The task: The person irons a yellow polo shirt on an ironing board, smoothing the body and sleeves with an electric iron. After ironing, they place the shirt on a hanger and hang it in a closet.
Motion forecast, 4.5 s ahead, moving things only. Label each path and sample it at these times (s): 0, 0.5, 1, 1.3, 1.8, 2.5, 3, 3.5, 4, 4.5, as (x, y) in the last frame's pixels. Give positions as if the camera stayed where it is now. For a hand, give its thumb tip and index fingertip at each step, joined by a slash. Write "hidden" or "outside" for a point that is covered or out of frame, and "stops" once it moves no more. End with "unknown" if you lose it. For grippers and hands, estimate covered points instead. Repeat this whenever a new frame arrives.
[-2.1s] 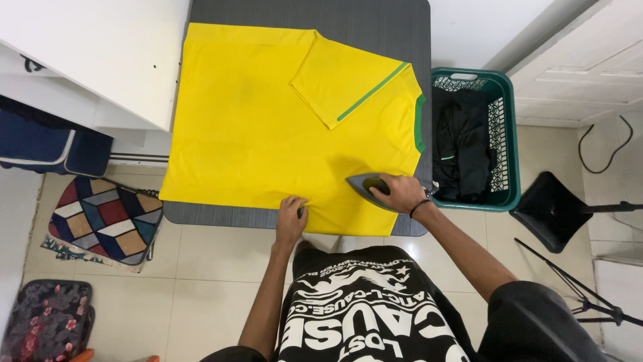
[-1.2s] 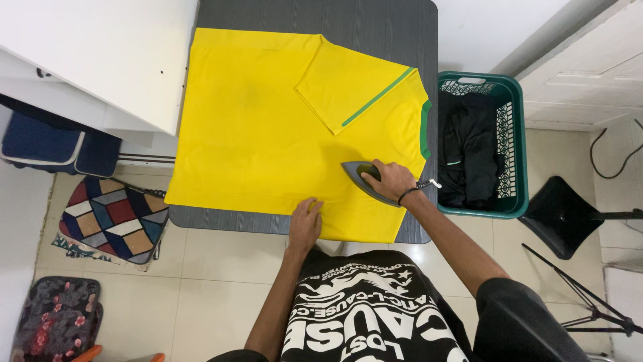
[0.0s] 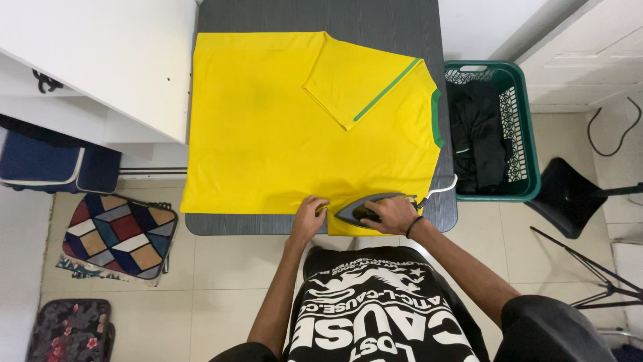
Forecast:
gray electric iron: (369, 211) (374, 220) (381, 207) (352, 180) (320, 187) (327, 160) (278, 172) (293, 186) (328, 187) (388, 169)
left hand: (325, 208)/(327, 201) (326, 205)/(328, 200) (332, 220)/(336, 208) (292, 202)/(290, 190) (237, 203)/(225, 186) (230, 203)/(218, 187) (228, 201)/(214, 186) (240, 201)/(227, 183) (247, 200)/(236, 182) (247, 200)/(235, 182)
right hand: (363, 222)/(369, 208) (370, 233)/(375, 219) (377, 211)/(390, 203) (348, 190)/(358, 177) (315, 198)/(322, 185) (320, 150)/(340, 153) (268, 176)/(281, 165) (288, 193)/(297, 181) (324, 196)/(335, 182) (384, 165)/(402, 161)

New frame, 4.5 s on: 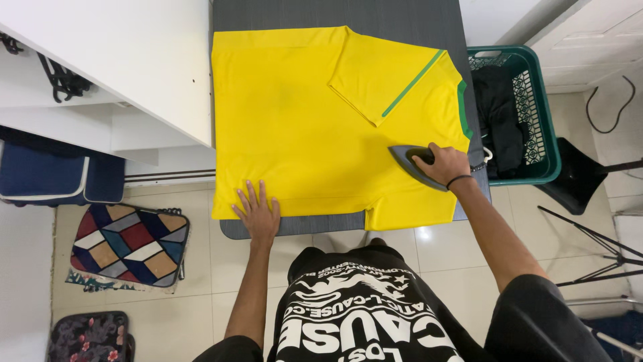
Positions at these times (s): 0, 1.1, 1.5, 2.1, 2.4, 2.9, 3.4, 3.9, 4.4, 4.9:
gray electric iron: (418, 164) (433, 164) (434, 170) (396, 206) (396, 214) (400, 220) (407, 214) (395, 180) (346, 189) (331, 191)
left hand: (274, 201)/(260, 183) (366, 210)/(358, 191) (362, 209)/(358, 202) (352, 201)/(350, 199) (349, 200)/(347, 198) (350, 199)/(348, 198) (353, 200)/(351, 199) (361, 219)/(360, 209) (279, 212)/(270, 202) (258, 211)/(249, 197)
right hand: (414, 160)/(431, 155) (429, 159)/(444, 154) (428, 172)/(437, 164) (388, 214)/(396, 201) (392, 228)/(396, 212) (395, 235)/(400, 220) (401, 223)/(410, 211) (388, 185)/(397, 175) (346, 203)/(347, 187) (332, 209)/(336, 196)

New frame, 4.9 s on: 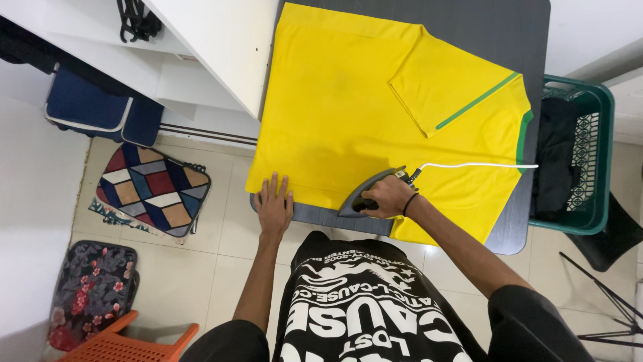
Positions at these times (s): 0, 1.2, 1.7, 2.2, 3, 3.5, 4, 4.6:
gray electric iron: (368, 195) (373, 196) (382, 167) (375, 168) (375, 134) (369, 114) (373, 84) (353, 101)
left hand: (290, 194)/(284, 179) (290, 187)/(284, 167) (314, 176)/(310, 153) (317, 169)/(314, 147) (326, 154)/(325, 131) (325, 118)/(323, 95) (325, 71)/(321, 49) (324, 99)/(322, 76)
right hand: (364, 213)/(371, 200) (366, 213)/(373, 197) (375, 170)/(392, 167) (365, 172)/(381, 168) (370, 128)/(387, 129) (366, 105)/(382, 109) (373, 68)/(386, 79) (348, 94)/(364, 91)

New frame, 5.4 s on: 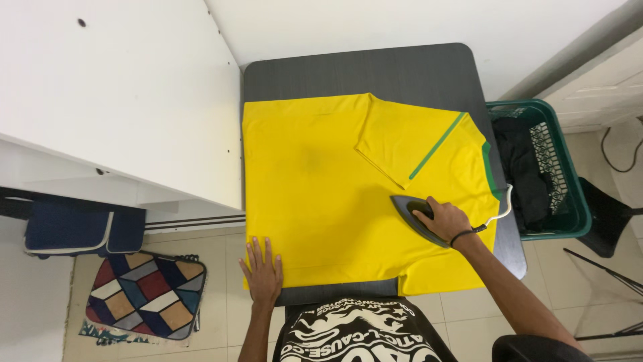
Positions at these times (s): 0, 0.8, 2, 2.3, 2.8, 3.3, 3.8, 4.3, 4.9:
gray electric iron: (421, 216) (461, 188) (454, 238) (449, 247) (442, 276) (441, 278) (448, 277) (467, 244) (477, 180)
left hand: (278, 257)/(265, 238) (358, 259)/(349, 238) (397, 270)/(392, 257) (392, 270)/(387, 264) (387, 267)/(384, 264) (386, 268)/(384, 266) (389, 265)/(385, 263) (385, 255)/(381, 251) (383, 188)/(381, 172)
right hand: (415, 213)/(429, 206) (461, 174)/(478, 173) (451, 234)/(459, 224) (447, 252)/(448, 236) (443, 287)/(442, 271) (440, 291)/(438, 275) (445, 288)/(445, 271) (466, 245)/(472, 236) (476, 177)/(485, 176)

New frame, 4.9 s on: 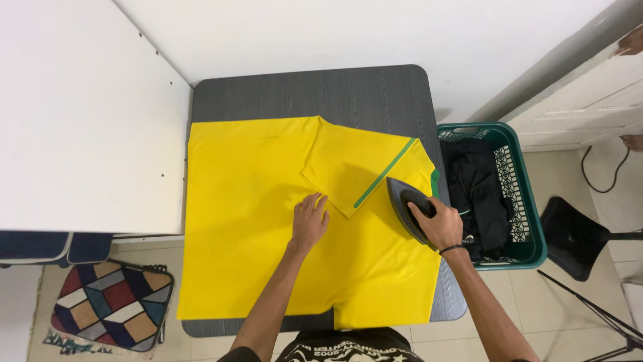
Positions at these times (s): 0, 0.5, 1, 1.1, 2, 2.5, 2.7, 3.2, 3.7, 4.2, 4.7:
gray electric iron: (413, 209) (412, 184) (412, 176) (412, 177) (378, 223) (385, 255) (380, 263) (371, 258) (370, 261) (370, 262) (377, 274)
yellow shirt with green trim: (307, 219) (308, 221) (302, 198) (303, 193) (308, 179) stops
left hand: (327, 212)/(324, 196) (344, 164)/(339, 142) (341, 142)/(335, 120) (340, 137)/(335, 115) (331, 218)/(328, 197) (330, 269)/(326, 248) (343, 286)/(341, 265) (344, 296)/(336, 274) (342, 298)/(333, 278) (340, 304)/(336, 291) (336, 306)/(337, 294)
right hand: (410, 207)/(423, 204) (410, 177)/(423, 179) (411, 172)/(424, 172) (412, 173)/(424, 173) (370, 231)/(380, 222) (377, 262)/(388, 253) (374, 270)/(385, 258) (364, 260)/(372, 247) (363, 265)/(372, 251) (364, 266)/(371, 250) (372, 279)/(378, 265)

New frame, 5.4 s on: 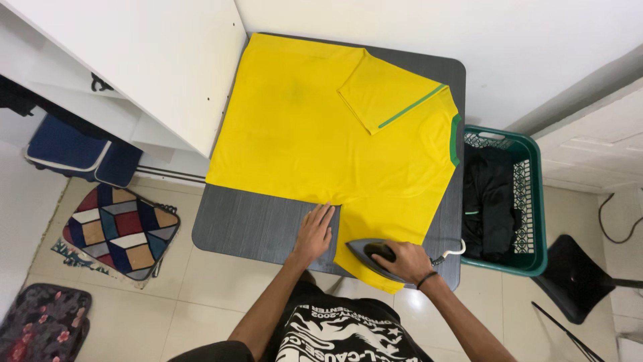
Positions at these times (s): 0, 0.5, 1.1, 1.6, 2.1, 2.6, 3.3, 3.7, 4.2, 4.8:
gray electric iron: (380, 256) (369, 164) (342, 170) (296, 181) (307, 188) (366, 186) (415, 188) (403, 198) (390, 226) (382, 223)
left hand: (329, 231)/(331, 211) (315, 207)/(319, 191) (235, 187)/(224, 171) (233, 191)/(223, 173) (244, 190)/(238, 171) (245, 190)/(237, 171) (297, 205)/(295, 184) (347, 228)/(351, 212) (348, 232)/(345, 211) (346, 254)/(341, 231)
right hand: (375, 258)/(385, 250) (365, 164)/(376, 159) (338, 174)/(352, 168) (290, 189)/(303, 181) (297, 200)/(314, 191) (358, 186)/(375, 183) (411, 176)/(429, 184) (398, 195)/(413, 192) (383, 229)/(398, 226) (376, 222)/(389, 216)

